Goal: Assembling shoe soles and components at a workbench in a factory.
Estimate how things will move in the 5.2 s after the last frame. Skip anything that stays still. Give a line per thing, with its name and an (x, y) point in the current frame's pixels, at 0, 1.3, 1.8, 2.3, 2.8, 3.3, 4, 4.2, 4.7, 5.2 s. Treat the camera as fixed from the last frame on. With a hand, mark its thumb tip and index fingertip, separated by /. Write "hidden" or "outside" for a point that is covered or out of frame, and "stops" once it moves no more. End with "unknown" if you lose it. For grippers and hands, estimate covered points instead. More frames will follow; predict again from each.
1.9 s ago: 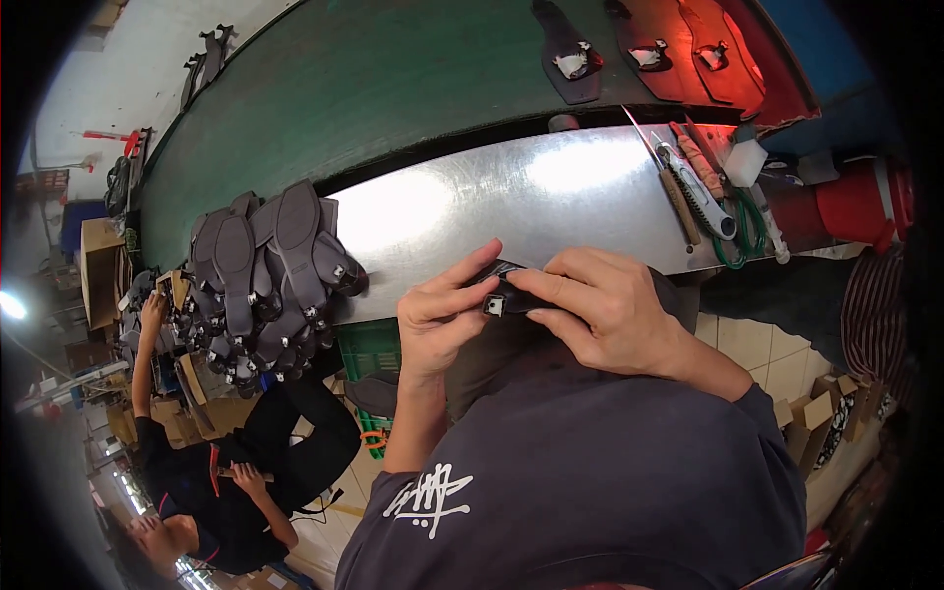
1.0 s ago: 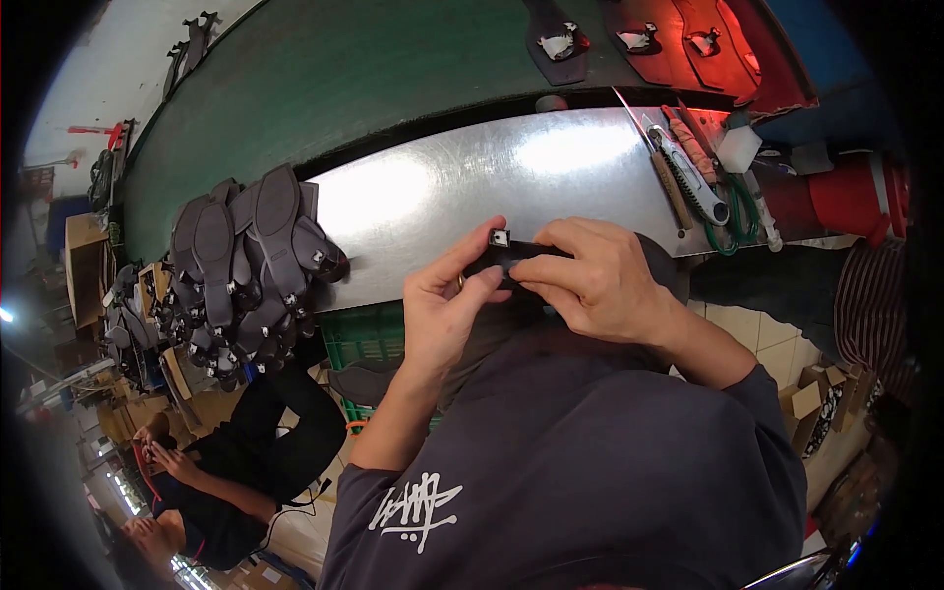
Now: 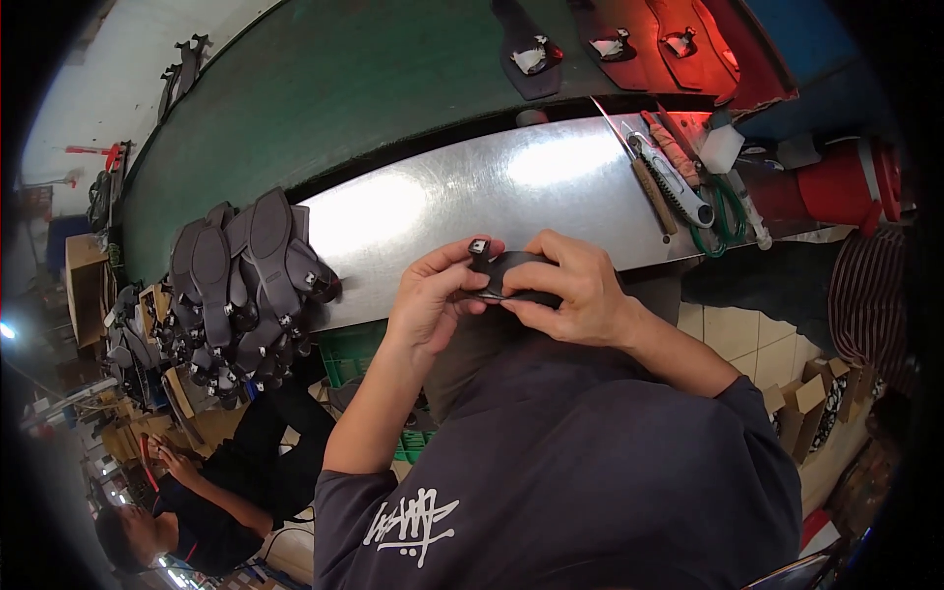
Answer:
dark gray shoe sole with attached heel: (528, 277) (504, 291) (507, 308) (419, 222) (440, 199) (451, 201) (465, 210) (483, 216) (482, 232) (328, 228)
wooden-handled awl: (640, 174) (640, 174) (640, 174) (640, 174) (591, 173) (482, 308) (484, 302) (479, 301) (472, 285) (472, 284)
left hand: (476, 274)/(484, 240) (485, 274)/(490, 274) (468, 282)/(474, 284) (377, 289)/(388, 267) (396, 261)/(415, 243) (408, 249)/(424, 250) (368, 255)/(414, 252) (354, 262)/(418, 261) (315, 290)/(410, 262) (348, 246)/(389, 252)
right hand: (519, 303)/(516, 286) (511, 294)/(522, 272) (522, 272)/(521, 264) (627, 202)/(624, 162) (611, 190)/(588, 142) (493, 311)/(470, 251) (486, 308)/(466, 255) (476, 304)/(458, 265) (481, 290)/(466, 280) (471, 293)/(471, 287)

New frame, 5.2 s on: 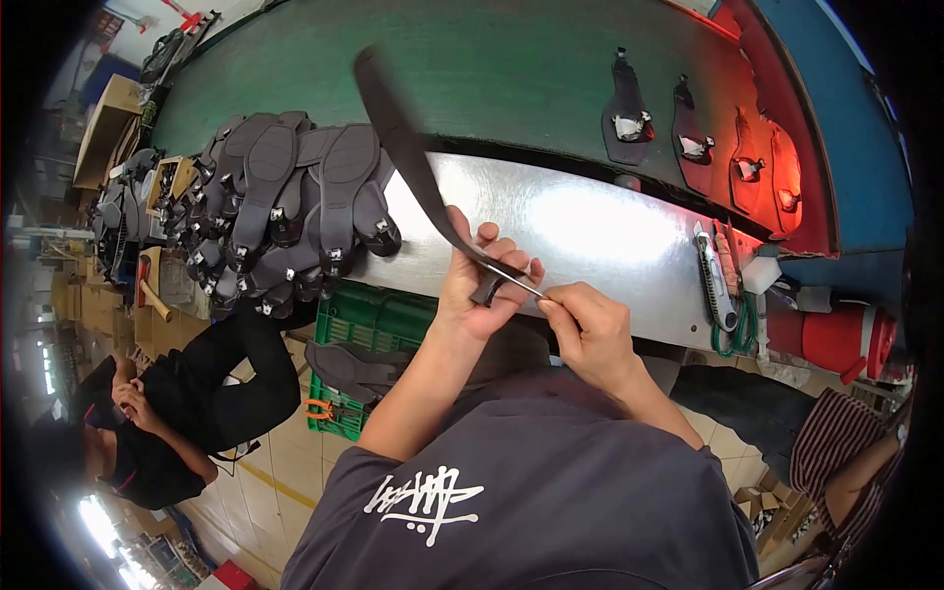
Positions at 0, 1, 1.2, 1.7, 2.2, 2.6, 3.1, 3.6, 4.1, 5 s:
dark gray shoe sole with attached heel: (425, 184) (510, 219) (513, 207) (433, 147) (220, 164) (230, 152) stops
wooden-handled awl: (543, 298) (537, 273) (529, 282) (631, 242) (663, 250) (679, 263) (683, 279) stops
dark gray shoe sole: (625, 115) (625, 115) (625, 115) (625, 115) (625, 115) (625, 115) (625, 115) (625, 115) (643, 102) (620, 317)
black heel with white patch: (631, 128) (631, 128) (631, 128) (631, 128) (631, 128) (631, 128) (631, 128) (617, 105) (642, 103) (548, 286)
left hand: (445, 211)/(487, 236) (502, 224)/(529, 249) (513, 219)/(536, 238) (406, 176)/(401, 163) (202, 201)/(193, 193) (395, 97)/(388, 73) (620, 123)/(620, 106) (616, 115)/(589, 97) (620, 114)/(619, 92) (523, 294)/(531, 261)
right hand: (545, 305)/(547, 300) (514, 318)/(517, 249) (509, 302)/(506, 256) (632, 261)/(619, 234) (674, 259)/(672, 242) (664, 268)/(669, 244) (628, 272)/(628, 255) (632, 270)/(633, 256) (626, 274)/(624, 263) (607, 351)/(634, 326)

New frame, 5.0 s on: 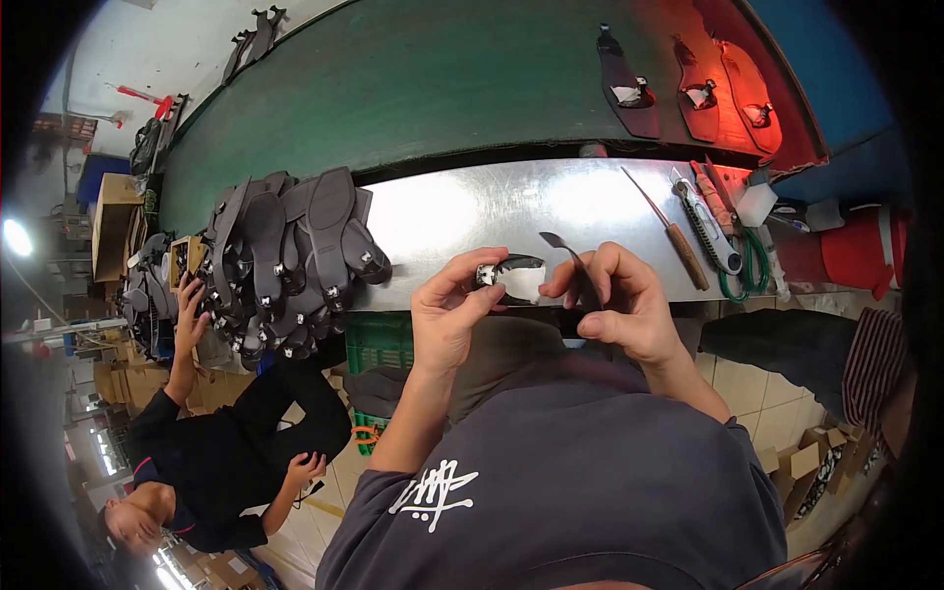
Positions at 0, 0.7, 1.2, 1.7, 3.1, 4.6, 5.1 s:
dark gray shoe sole: (587, 292) (562, 305) (557, 308) (556, 306) (565, 312) stops
black heel with white patch: (512, 279) (503, 293) (507, 297) (510, 296) (518, 297) (532, 294) (534, 293)
left hand: (497, 291)/(495, 259) (491, 302)/(491, 265) (494, 308)/(495, 274) (498, 309)/(499, 273) (495, 324)/(512, 289) (520, 301)/(532, 268) (520, 299)/(533, 265)
right hand: (577, 328)/(604, 298) (561, 331)/(556, 278) (559, 329)/(551, 290) (562, 327)/(553, 289) (554, 328)/(545, 290) (556, 337)/(554, 312) (558, 329)/(557, 311)

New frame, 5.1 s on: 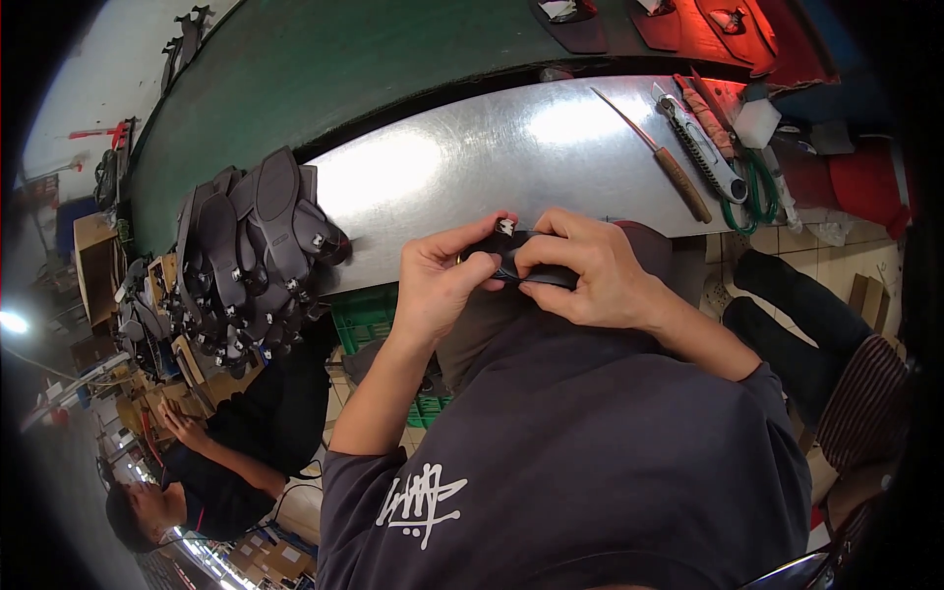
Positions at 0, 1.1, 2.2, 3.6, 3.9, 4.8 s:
wooden-handled awl: (659, 155) (659, 155) (659, 155) (535, 268) (510, 279) (514, 273)
dark gray shoe sole: (549, 265) (540, 269) (539, 282) (466, 168) (485, 167) (530, 188)
black heel with white patch: (501, 251) (495, 270) (491, 285) (448, 265) (461, 269) (458, 258)
left hand: (489, 258)/(499, 217) (476, 252)/(506, 236) (501, 265)/(506, 262) (426, 230)/(439, 227) (444, 225)/(461, 231) (393, 228)/(462, 226)
right hand: (537, 288)/(532, 268) (539, 276)/(553, 262) (534, 285)/(538, 263) (549, 270)/(516, 227) (518, 283)/(491, 230) (515, 273)/(494, 243)

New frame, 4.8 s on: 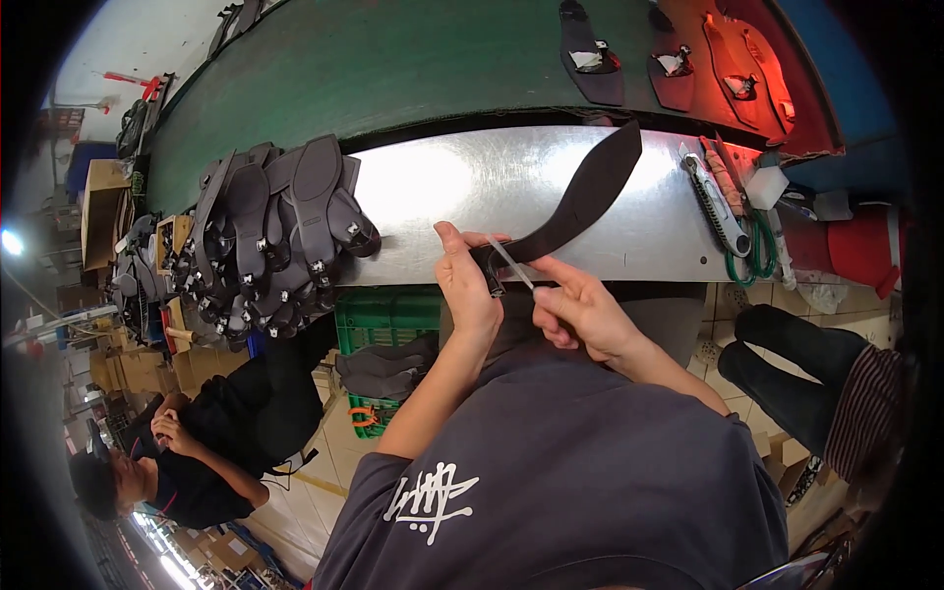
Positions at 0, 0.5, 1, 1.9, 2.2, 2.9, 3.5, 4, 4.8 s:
wooden-handled awl: (537, 292) (543, 280) (559, 272) (573, 270) (585, 280) (669, 190) (676, 207) stops
dark gray shoe sole: (572, 214) (590, 210) (441, 159) (556, 186) (579, 189) (224, 205) (224, 189) stops
black heel with white patch: (490, 268) (500, 261) (520, 259) (546, 270) (563, 268) hidden hidden hidden hidden
dark gray shoe sole: (588, 53) (588, 53) (588, 53) (588, 53) (588, 53) (588, 53) (588, 53) (616, 34) (632, 247)
black heel with white patch: (593, 60) (593, 60) (593, 60) (593, 60) (593, 60) (593, 60) (593, 60) (567, 39) (538, 234)
left hand: (435, 229)/(496, 240) (424, 221)/(506, 237) (471, 201)/(511, 219) (539, 199)/(569, 202) (563, 206)/(590, 208) (230, 211)/(211, 195) (555, 69)/(507, 45) (574, 45)/(547, 36) (516, 240)/(521, 200)
right hand: (541, 291)/(522, 262) (550, 296)/(547, 282) (564, 279)/(569, 274) (551, 294)/(546, 242) (564, 282)/(561, 252) (665, 187)/(654, 162) (617, 212)/(614, 192) (611, 218)/(615, 197) (606, 293)/(632, 255)

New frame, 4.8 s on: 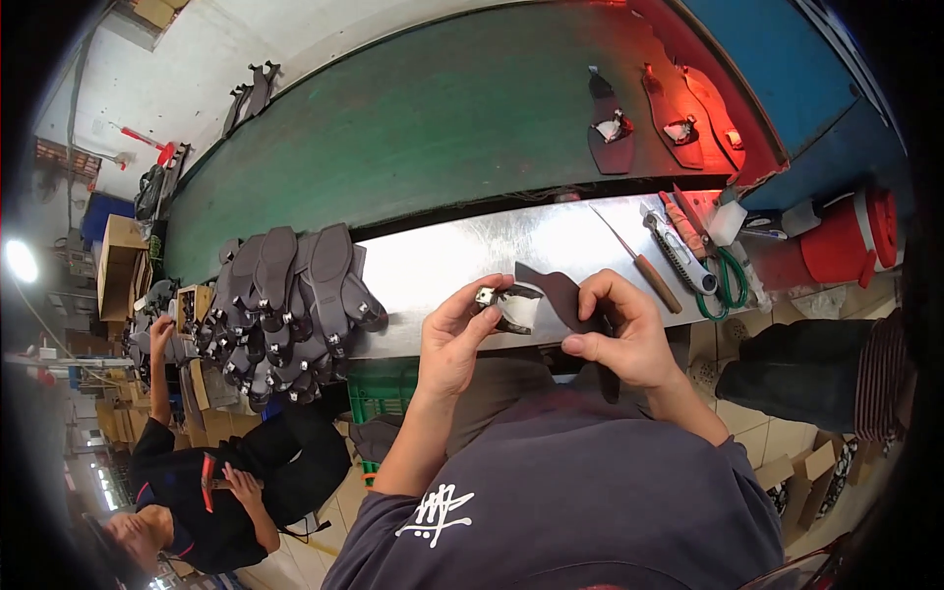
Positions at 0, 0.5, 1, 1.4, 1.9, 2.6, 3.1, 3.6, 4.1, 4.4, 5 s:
dark gray shoe sole: (575, 307) (568, 317) (566, 331) (562, 334) (559, 334) (559, 343) (554, 345) (566, 335) (569, 336) (567, 341) (568, 344)
black heel with white patch: (510, 305) (508, 314) (513, 319) (515, 323) (514, 323) (517, 330) (523, 339) (527, 327) stops
left hand: (493, 312)/(496, 278) (493, 322)/(489, 288) (497, 329)/(496, 294) (500, 334)/(500, 299) (505, 340)/(501, 301) (502, 349)/(504, 315) (500, 356)/(517, 328) (508, 331)/(526, 298) (514, 332)/(531, 301) (524, 342)/(532, 309) (525, 333)/(532, 303)
right hand: (566, 347)/(586, 312) (557, 345)/(555, 278) (572, 352)/(563, 310) (568, 353)/(560, 312) (569, 352)/(559, 311) (567, 356)/(552, 317) (562, 359)/(548, 322) (566, 343)/(557, 328) (566, 349)/(556, 338) stops

